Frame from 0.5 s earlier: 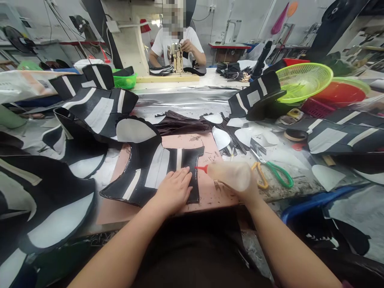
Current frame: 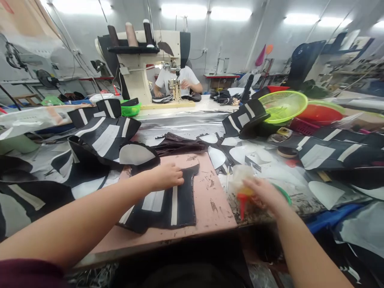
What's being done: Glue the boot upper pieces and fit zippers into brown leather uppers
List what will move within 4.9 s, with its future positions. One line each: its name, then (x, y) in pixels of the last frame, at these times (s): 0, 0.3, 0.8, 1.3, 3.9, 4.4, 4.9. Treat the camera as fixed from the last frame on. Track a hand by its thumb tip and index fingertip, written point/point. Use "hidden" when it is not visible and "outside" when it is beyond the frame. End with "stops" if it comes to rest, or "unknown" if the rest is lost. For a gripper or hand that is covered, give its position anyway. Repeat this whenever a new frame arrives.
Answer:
black-lined boot upper with white strips: (157, 194) (167, 166) (213, 121) (198, 138) outside stops
black-lined boot upper with white strips: hidden hidden hidden hidden outside outside (179, 137)
left hand: (173, 179)/(176, 182) (161, 143)/(161, 144) (209, 87)/(193, 49) (185, 138)/(160, 127) unknown
right hand: (244, 178)/(245, 181) (273, 191)/(269, 187) (215, 222)/(237, 186) (241, 201)/(243, 177) outside unknown

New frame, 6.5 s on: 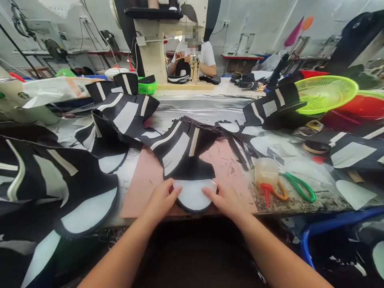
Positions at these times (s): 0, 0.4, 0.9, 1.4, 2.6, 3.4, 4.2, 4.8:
glue bottle with red nozzle: (266, 174) (266, 174) (266, 174) (266, 174) (255, 146) (218, 138) (226, 155) (238, 178)
black-lined boot upper with white strips: (183, 156) (183, 156) (183, 156) (184, 171) (177, 188) stops
white half-round toe piece: (194, 194) (196, 194) (195, 200) (182, 215) (167, 217) (170, 218) stops
left hand: (183, 186)/(177, 193) (183, 192)/(181, 195) (189, 213)/(192, 193) (195, 184)/(205, 171) (194, 190)/(195, 164) (194, 193)/(193, 164) stops
right hand: (202, 188)/(208, 193) (202, 188)/(212, 192) (195, 209)/(189, 188) (202, 218)/(192, 201) (255, 147)/(251, 142) (215, 141)/(217, 141) (222, 158)/(225, 158) (237, 180)/(239, 180)

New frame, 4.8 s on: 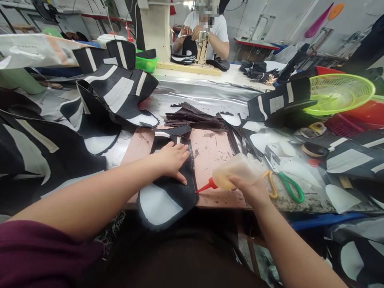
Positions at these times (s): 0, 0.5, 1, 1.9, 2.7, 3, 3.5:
glue bottle with red nozzle: (231, 174) (314, 195) (369, 210) (305, 181) (244, 160) (242, 161) (241, 186)
black-lined boot upper with white strips: (169, 176) (168, 174) (163, 160) (158, 153) (157, 154) stops
white half-round toe piece: (158, 204) (155, 209) (121, 187) (134, 119) (135, 121) stops
left hand: (185, 184)/(188, 154) (183, 176)/(172, 163) (167, 163)/(169, 166) (185, 194)/(196, 161) (189, 200)/(196, 162) (191, 197)/(196, 162) (187, 197)/(197, 163)
right hand: (229, 176)/(231, 175) (325, 200)/(295, 186) (381, 215)/(333, 191) (299, 181)/(285, 172) (232, 161)/(241, 158) (230, 163)/(235, 160) (231, 188)/(236, 181)

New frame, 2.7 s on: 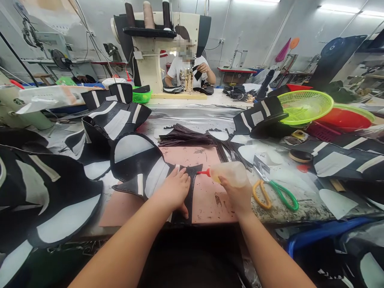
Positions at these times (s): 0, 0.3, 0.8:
glue bottle with red nozzle: (228, 174) (226, 175) (227, 198)
right hand: (220, 175)/(229, 172) (217, 177)/(224, 174) (220, 203)/(226, 195)

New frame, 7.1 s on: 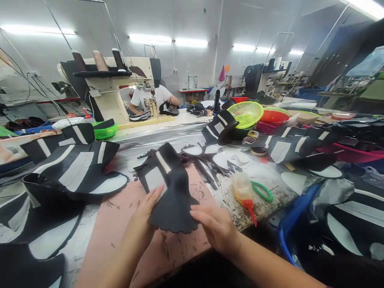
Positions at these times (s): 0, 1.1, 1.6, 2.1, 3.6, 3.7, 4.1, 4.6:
brown leather boot upper with black lining: (168, 188) hidden (158, 215) (146, 196) (153, 244) (152, 227) (144, 199) (131, 199)
white half-round toe piece: (193, 150) (200, 149) (218, 147) (162, 228) (172, 258) (162, 276) (154, 268) (147, 261)
right hand: (202, 223)/(193, 212) (195, 148)/(197, 149) (219, 148)/(222, 139) (179, 229)/(181, 223) (186, 279)/(173, 240) (186, 274)/(172, 252) outside (237, 181)/(247, 173)

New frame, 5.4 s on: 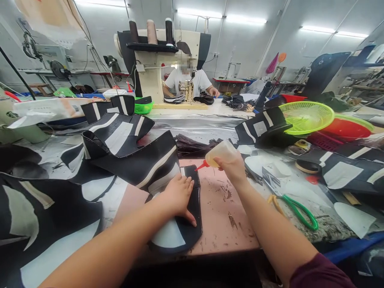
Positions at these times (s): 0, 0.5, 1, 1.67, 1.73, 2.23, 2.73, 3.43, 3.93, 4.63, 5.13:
glue bottle with red nozzle: (220, 154) (219, 156) (227, 176) (245, 216) (248, 223) (338, 230) (343, 235) (267, 192) (251, 186) (247, 200) (255, 226)
brown leather boot upper with black lining: (157, 176) (158, 177) (161, 177) (164, 176) (164, 176) (145, 192) (152, 195) (161, 198) stops
white half-round toe piece: (169, 234) (169, 236) (169, 235) (171, 233) (171, 233) (93, 197) (121, 177) (148, 158) (148, 156) stops
left hand: (195, 224)/(195, 183) (194, 223)/(194, 183) (196, 225)/(195, 182) (196, 220)/(196, 182) (196, 221)/(196, 183) (144, 231)/(147, 238) unknown
right hand: (214, 157)/(226, 151) (212, 160)/(224, 154) (220, 178)/(233, 170) (235, 221)/(244, 207) (242, 225)/(248, 212) (356, 238)/(327, 215) (353, 239)/(317, 211) (264, 195)/(264, 186) (240, 187)/(255, 182) (238, 202)/(249, 192) (247, 232)/(256, 219)

